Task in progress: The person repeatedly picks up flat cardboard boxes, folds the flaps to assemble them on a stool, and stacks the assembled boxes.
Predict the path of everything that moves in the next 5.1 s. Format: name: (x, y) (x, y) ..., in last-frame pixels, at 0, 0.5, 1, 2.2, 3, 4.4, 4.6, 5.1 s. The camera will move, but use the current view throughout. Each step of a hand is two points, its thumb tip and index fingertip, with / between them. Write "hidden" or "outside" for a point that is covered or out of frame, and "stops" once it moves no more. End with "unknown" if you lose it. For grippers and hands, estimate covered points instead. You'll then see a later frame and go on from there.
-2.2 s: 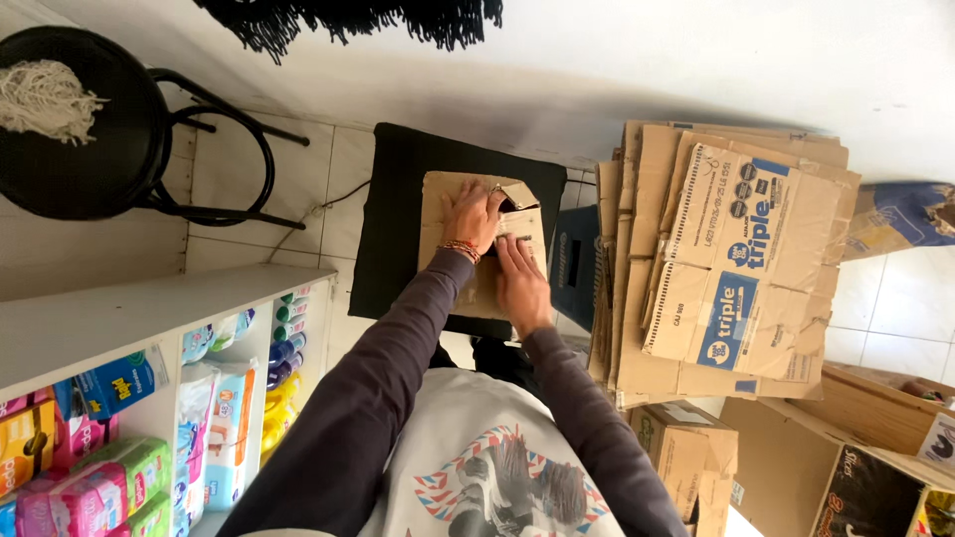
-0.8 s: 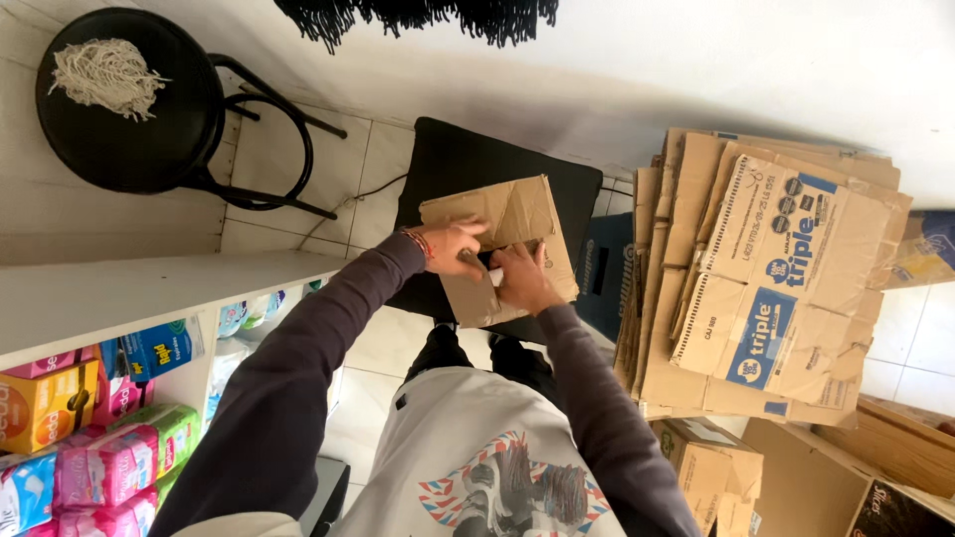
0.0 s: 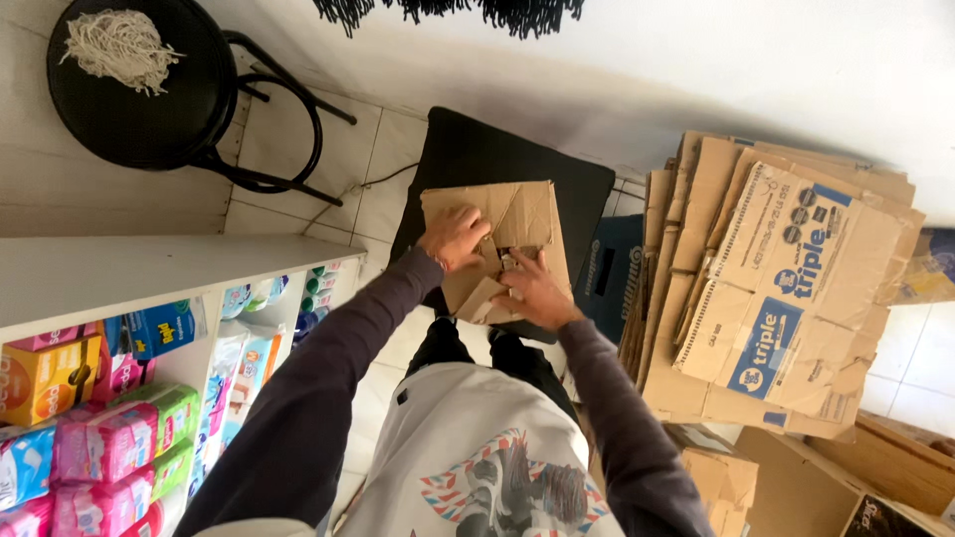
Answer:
small brown cardboard box with black tape marks: (492, 246) (494, 247) (508, 246) (547, 299) outside outside outside outside
left hand: (480, 261)/(481, 235) (461, 250)/(448, 231) (471, 248)/(434, 206) (526, 245)/(526, 221) (569, 531)/(584, 490) outside/(623, 512) (609, 536)/(626, 502) outside/(620, 504)
right hand: (490, 297)/(501, 288) (495, 299)/(499, 274) (556, 262)/(555, 238) (591, 349)/(609, 334) outside outside outside outside

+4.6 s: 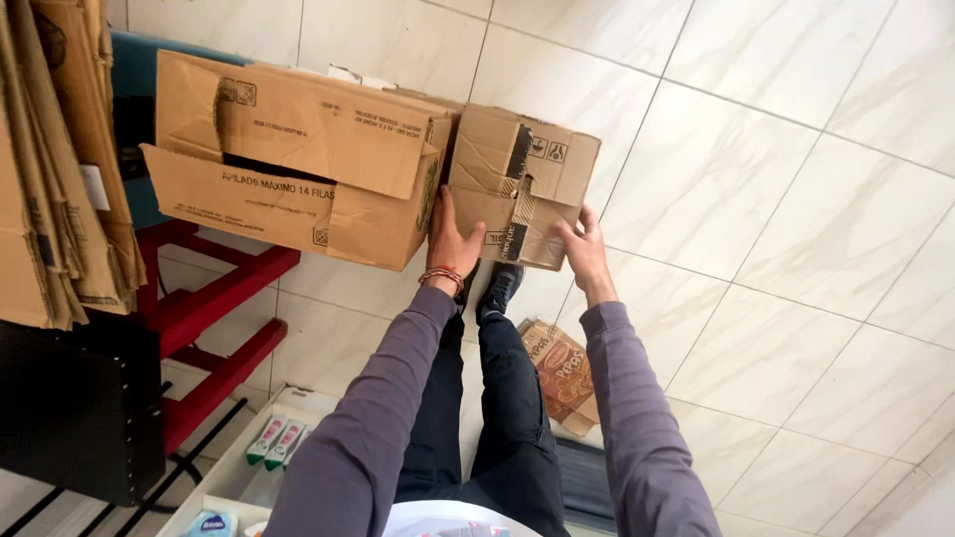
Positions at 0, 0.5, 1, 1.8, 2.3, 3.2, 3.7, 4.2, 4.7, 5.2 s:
small brown cardboard box with black tape marks: (519, 186) (526, 188) (535, 187) (538, 187) (545, 194) (618, 198) (590, 205) (604, 213) stops
left hand: (483, 226)/(444, 187) (502, 231)/(462, 186) (506, 226)/(477, 180) (490, 222)/(457, 192) (503, 241)/(468, 216) (597, 233)/(557, 204) (581, 236)/(556, 215) (597, 249)/(603, 234) (577, 303)/(580, 298) (318, 374)/(335, 349)
right hand: (547, 221)/(572, 200) (549, 218)/(576, 204) (554, 216)/(585, 206) (568, 203)/(601, 209) (576, 225)/(603, 218) (617, 224)/(647, 220) (596, 231)/(626, 226) (607, 248)/(611, 233) (582, 291)/(578, 278) (331, 334)/(328, 321)

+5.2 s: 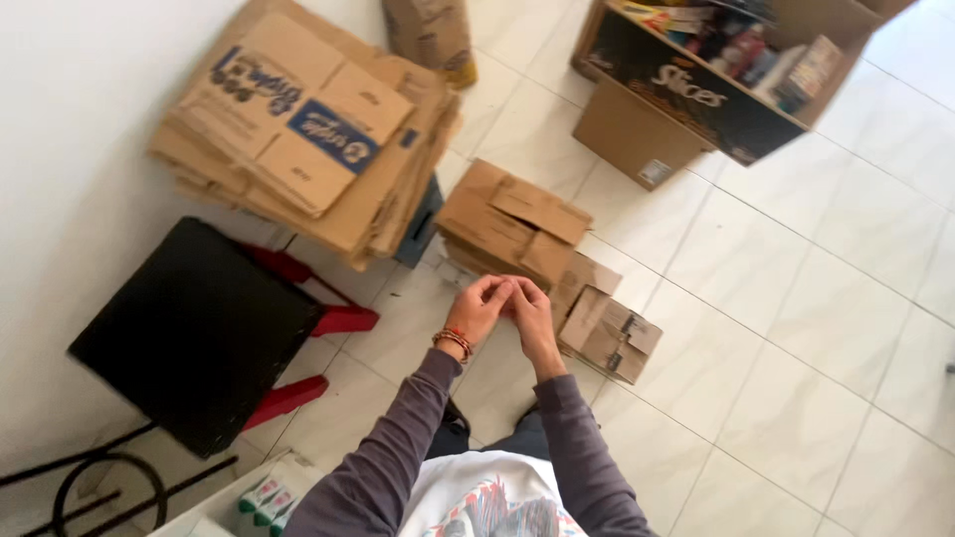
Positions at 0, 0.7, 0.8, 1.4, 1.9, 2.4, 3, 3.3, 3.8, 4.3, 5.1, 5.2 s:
cardboard box with blue 'triple' print: (295, 112) (295, 112) (312, 110) (283, 130) (238, 231) (206, 285) (167, 298) (172, 286) (159, 294) (154, 293) (162, 285) (161, 288)
left hand: (514, 283)/(513, 284) (311, 236)/(324, 233) (305, 224)/(317, 222) (272, 179)/(269, 187) (198, 299)/(191, 292) (177, 349)/(172, 339) (201, 316)/(176, 318) (167, 345)/(190, 355) (91, 371)/(101, 366) (84, 370)/(95, 366) (141, 311)/(81, 305) (177, 312)/(115, 301)
right hand: (510, 278)/(502, 277) (341, 190)/(362, 199) (341, 180)/(367, 198) (301, 195)/(306, 198) (334, 173)/(312, 201) (245, 234)/(236, 264) (207, 302)/(208, 293) (202, 283)/(216, 282) (183, 295)/(205, 330) (164, 307)/(137, 293) (181, 313)/(143, 298) (149, 285)/(131, 279)

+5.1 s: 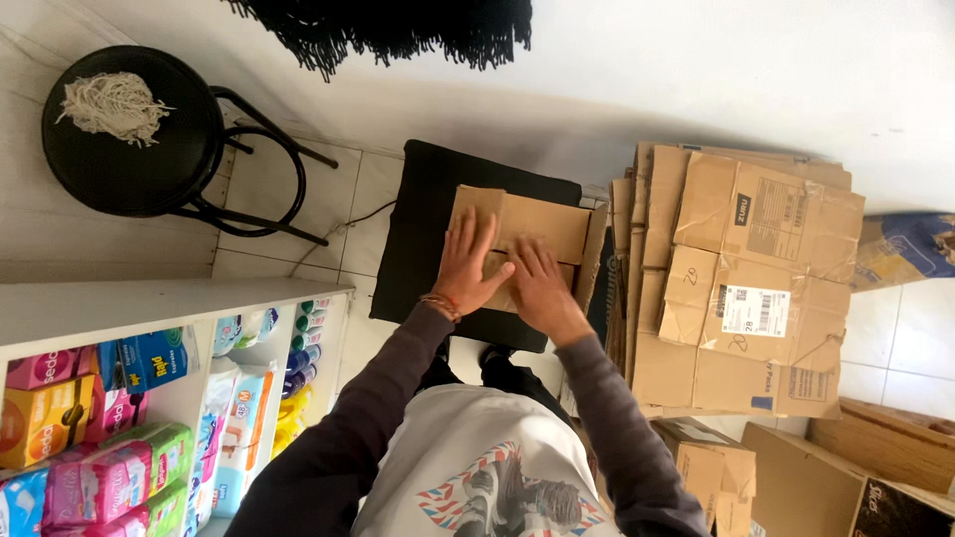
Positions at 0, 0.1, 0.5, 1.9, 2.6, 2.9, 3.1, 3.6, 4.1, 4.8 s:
cardboard box with blue 'triple' print: (525, 251) (521, 250) (510, 249) (502, 253) (505, 263) (516, 270) (524, 270) (528, 260) (519, 223) (505, 259)
left hand: (507, 267)/(491, 212) (505, 273)/(496, 218) (534, 252)/(538, 212) (473, 281)/(485, 252) (494, 231)/(500, 200) (472, 265)/(446, 230) (485, 313)/(453, 258) (487, 258)/(476, 237) (408, 206)/(444, 210) (447, 269)/(442, 209)
right hand: (509, 286)/(511, 247) (539, 272)/(538, 253) (557, 265)/(564, 230) (496, 259)/(497, 260) (483, 284)/(516, 294) (476, 288)/(509, 295) (509, 296)/(519, 283) (593, 267)/(586, 271) (608, 263)/(584, 258) (573, 258)/(598, 215)

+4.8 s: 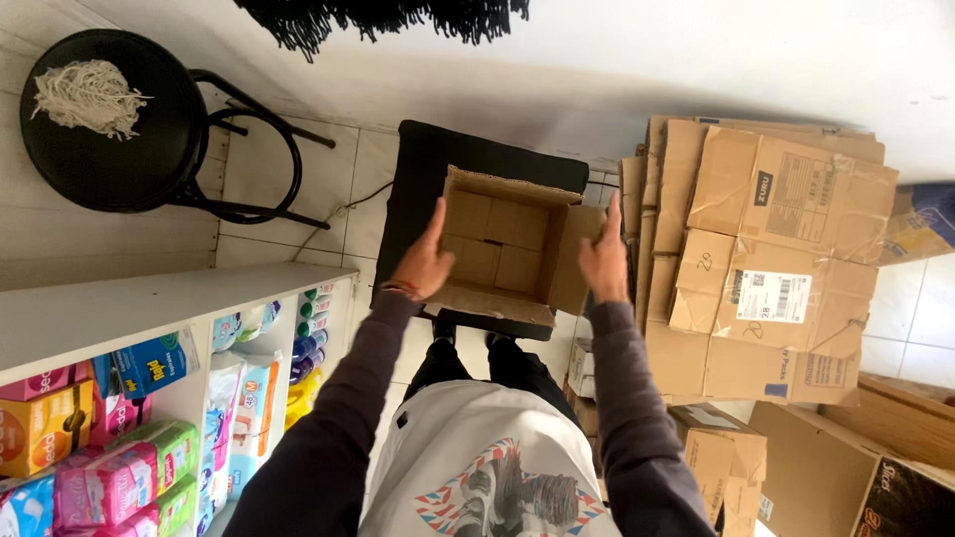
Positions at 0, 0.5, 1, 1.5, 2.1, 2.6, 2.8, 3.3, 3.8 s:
cardboard box with blue 'triple' print: (512, 248) (498, 242) (500, 239) (502, 239) (508, 241) (510, 245) (505, 245) (513, 250) (544, 235)
left hand: (450, 260)/(444, 197) (461, 265)/(421, 227) (503, 276)/(504, 234) (526, 224)/(528, 194) (512, 237)/(513, 223) (488, 239)/(481, 219) (488, 226)/(488, 202) (474, 245)/(443, 209) (456, 184)/(471, 206)
right hand: (584, 244)/(610, 198) (573, 243)/(557, 229) (543, 243)/(539, 210) (544, 261)/(548, 228) (505, 275)/(503, 245) (499, 278)/(511, 276) (500, 297)/(511, 292) (563, 250)/(589, 235) (649, 278)/(606, 279)

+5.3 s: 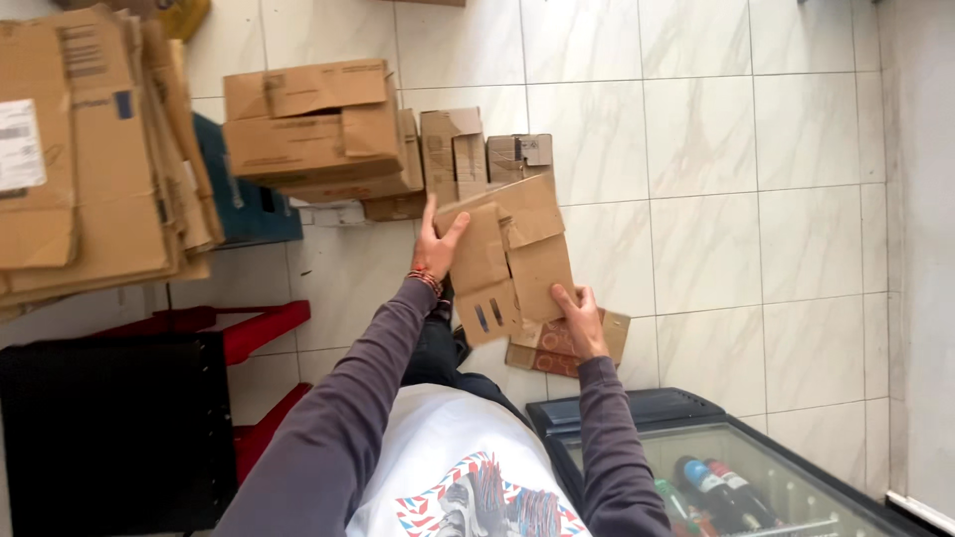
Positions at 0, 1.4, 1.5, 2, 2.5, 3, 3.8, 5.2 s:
cardboard box with blue 'triple' print: (506, 260) (531, 175) (531, 173) (526, 155) (526, 155) (526, 155) (526, 155) hidden
flattened cardboard box with white shipping label: (33, 134) (33, 134) (33, 134) (33, 134) (33, 134) (33, 134) (33, 134) (89, 368)
left hand: (468, 211)/(442, 199) (505, 204)/(491, 187) (510, 202)/(490, 187) (546, 181)/(541, 162) (520, 145)/(505, 129) (260, 225)/(260, 215) (105, 264)/(123, 270) (122, 482)/(129, 476)
right hand: (552, 281)/(564, 283) (549, 199)/(558, 192) (550, 199)/(562, 194) (548, 166)/(540, 173) (485, 132)/(460, 139) (273, 229)/(254, 232) (111, 231)/(135, 229) (92, 272)/(104, 276)

